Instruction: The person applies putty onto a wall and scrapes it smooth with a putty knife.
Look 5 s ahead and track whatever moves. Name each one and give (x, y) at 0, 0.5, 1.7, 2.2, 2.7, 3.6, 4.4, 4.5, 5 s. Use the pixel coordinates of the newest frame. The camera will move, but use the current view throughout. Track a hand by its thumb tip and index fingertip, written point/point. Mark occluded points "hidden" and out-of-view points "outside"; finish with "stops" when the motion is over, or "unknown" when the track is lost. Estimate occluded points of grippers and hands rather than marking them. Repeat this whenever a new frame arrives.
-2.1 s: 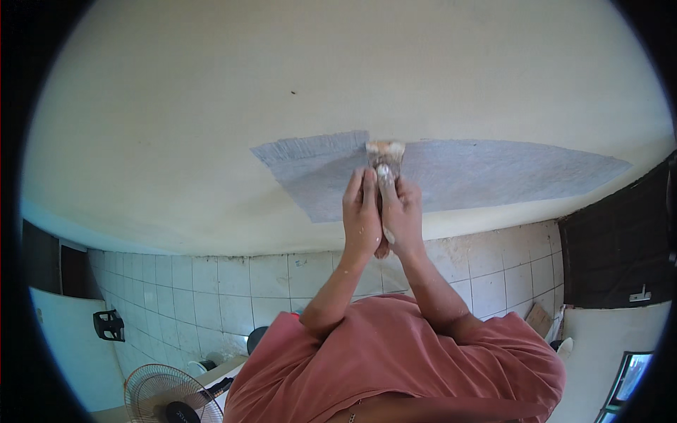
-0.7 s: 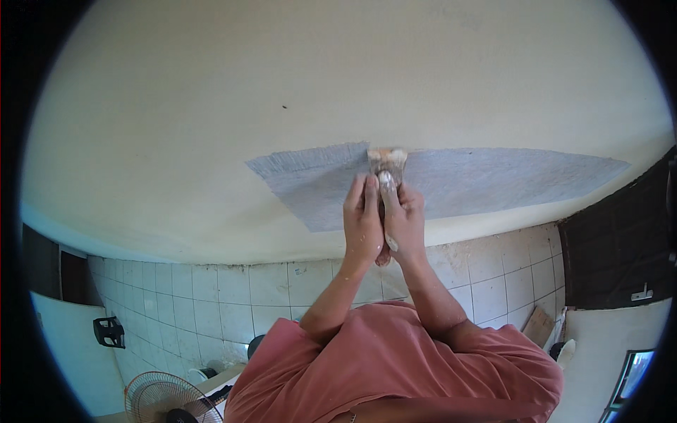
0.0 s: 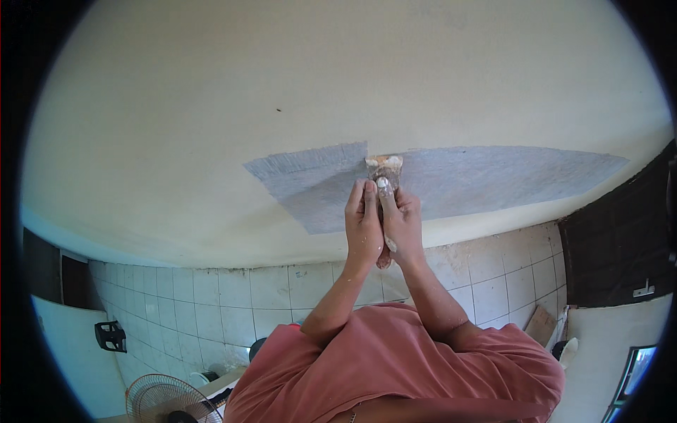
putty knife with wooden handle: (383, 185) (384, 182) (388, 173) (387, 186) (391, 184) (395, 169) (397, 173) (398, 171) (400, 184)
left hand: (368, 179)/(380, 187) (371, 177)/(381, 186) (374, 173)/(385, 183) (375, 180)/(384, 192) (379, 178)/(390, 187) (382, 171)/(392, 185) (386, 172)/(395, 181) (385, 172)/(394, 180) (387, 177)/(395, 187)
right hand: (382, 180)/(374, 195) (383, 178)/(376, 196) (388, 172)/(380, 191) (388, 176)/(381, 193) (391, 178)/(382, 197) (396, 169)/(386, 190) (396, 175)/(388, 192) (399, 171)/(388, 189) (399, 180)/(389, 196)

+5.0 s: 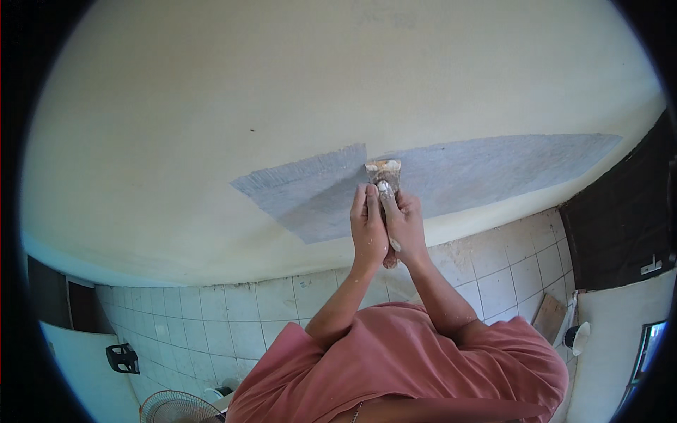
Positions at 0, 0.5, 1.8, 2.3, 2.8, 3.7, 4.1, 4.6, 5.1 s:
putty knife with wooden handle: (384, 188) (386, 186) (389, 182) (394, 179) (395, 168) (444, 195) (437, 176) (415, 180) (395, 178)
left hand: (370, 183)/(380, 191) (374, 183)/(384, 192) (376, 180)/(384, 192) (381, 181)/(391, 189) (381, 169)/(393, 177) (402, 168)/(408, 163) (387, 162)/(397, 161) (361, 166)/(376, 165) (343, 164)/(361, 164)
right hand: (382, 184)/(375, 200) (384, 183)/(379, 201) (390, 182)/(384, 197) (394, 185)/(388, 203) (395, 177)/(389, 193) (456, 202)/(445, 186) (457, 187)/(443, 163) (439, 191)/(418, 165) (424, 190)/(398, 165)

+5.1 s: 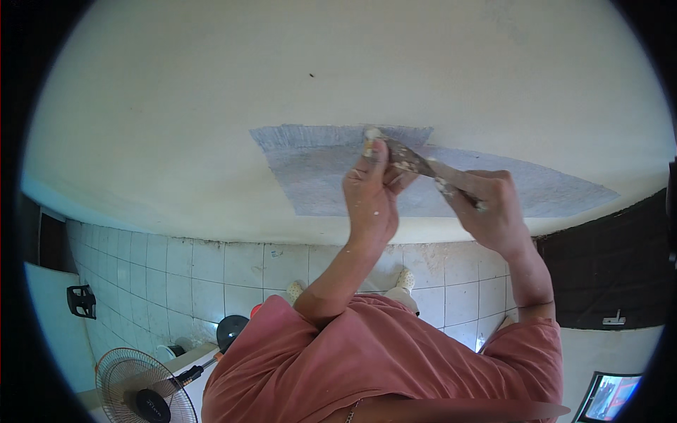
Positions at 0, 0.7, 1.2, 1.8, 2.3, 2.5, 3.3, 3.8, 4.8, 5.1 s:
putty knife with wooden handle: (428, 171) (385, 160) (378, 157) (374, 167) (353, 166) (424, 185) (450, 178) (410, 162) (394, 169) (372, 165)
left hand: (379, 142)/(395, 147) (338, 143)/(355, 144) (325, 138)/(347, 139) (320, 143)/(340, 145) (298, 143)/(323, 141) (377, 155)/(395, 161) (400, 147)/(416, 154) (363, 138)/(382, 142) (341, 144)/(361, 146) (320, 142)/(343, 145)
right hand: (453, 191)/(437, 159) (419, 183)/(399, 152) (408, 179)/(390, 149) (391, 183)/(368, 155) (375, 186)/(357, 154) (444, 204)/(431, 175) (464, 197)/(449, 164) (437, 187)/(419, 154) (411, 189)/(392, 160) (397, 186)/(383, 157)

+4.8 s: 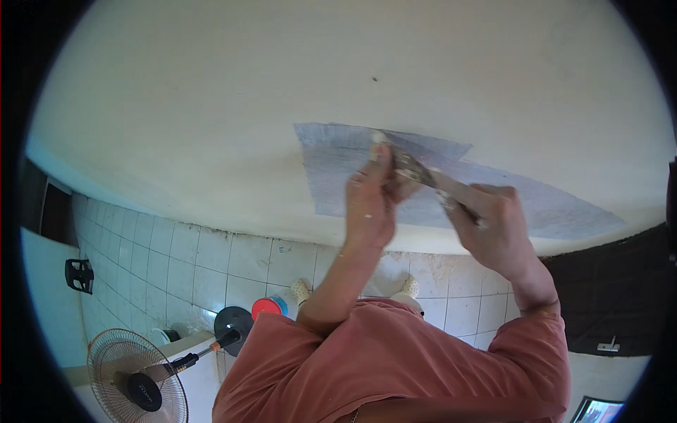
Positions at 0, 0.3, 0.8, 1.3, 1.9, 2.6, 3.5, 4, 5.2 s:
putty knife with wooden handle: (428, 179) (407, 172) (443, 268) (475, 295) (470, 303) (467, 312) (434, 199) (443, 179) (454, 169)
left hand: (379, 148)/(397, 152) (358, 143)/(380, 149) (385, 143)/(349, 92) (410, 191)/(425, 163) (480, 294)/(481, 302) (484, 295)/(485, 300) (433, 186)/(446, 190) (439, 164)/(446, 187) (449, 157)/(447, 184)
right hand: (444, 200)/(430, 171) (430, 196)/(420, 166) (449, 280)/(441, 271) (471, 307)/(472, 296) (466, 308)/(453, 303) (466, 317)/(461, 310) (432, 199)/(420, 201) (444, 179)/(431, 189) (454, 170)/(440, 180)

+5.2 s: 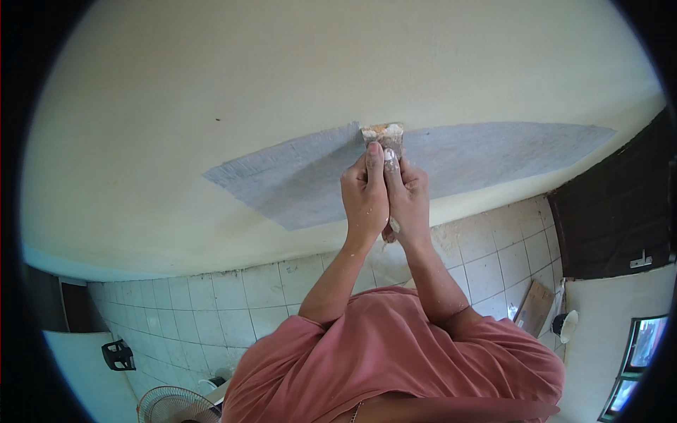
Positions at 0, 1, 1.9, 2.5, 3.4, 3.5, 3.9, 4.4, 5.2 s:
putty knife with wooden handle: (387, 159) (384, 163) (392, 163) (392, 170) (381, 164) (380, 153) (374, 158) (357, 154) (324, 163)
left hand: (374, 151)/(388, 176) (370, 149)/(383, 178) (381, 154)/(399, 167) (381, 153)/(398, 168) (367, 150)/(387, 170) (366, 145)/(388, 165) (357, 148)/(380, 163) (343, 145)/(365, 159) (305, 153)/(334, 170)
right hand: (387, 160)/(379, 174) (383, 165)/(378, 181) (393, 167)/(384, 181) (392, 165)/(383, 176) (381, 161)/(375, 175) (381, 156)/(373, 170) (373, 158)/(368, 176) (358, 156)/(352, 172) (324, 165)/(320, 175)

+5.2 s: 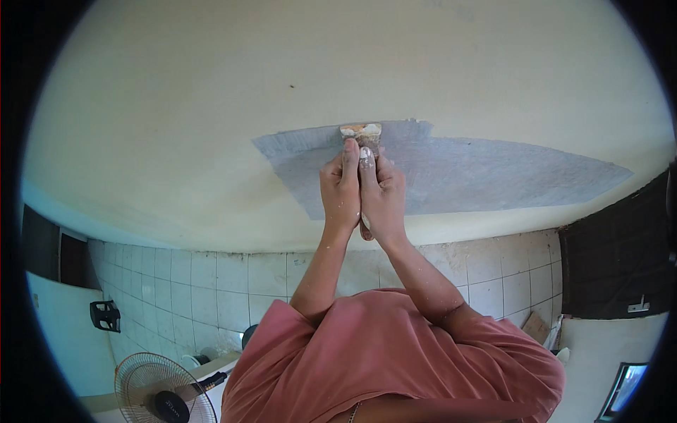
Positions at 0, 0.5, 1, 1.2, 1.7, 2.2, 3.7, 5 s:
putty knife with wooden handle: (365, 157) (351, 159) (339, 161) (338, 178) (331, 168) (327, 165) (405, 261) (418, 181)
left hand: (349, 143)/(372, 165) (336, 146)/(358, 169) (325, 149)/(348, 161) (322, 162)/(342, 184) (316, 151)/(340, 166) (315, 156)/(332, 175) (380, 225)/(380, 219) (412, 175)/(435, 186)
right hand: (365, 159)/(358, 168) (351, 161)/(347, 169) (338, 165)/(334, 176) (336, 178)/(334, 189) (330, 168)/(328, 179) (325, 166)/(322, 178) (405, 252)/(399, 262) (422, 177)/(411, 177)

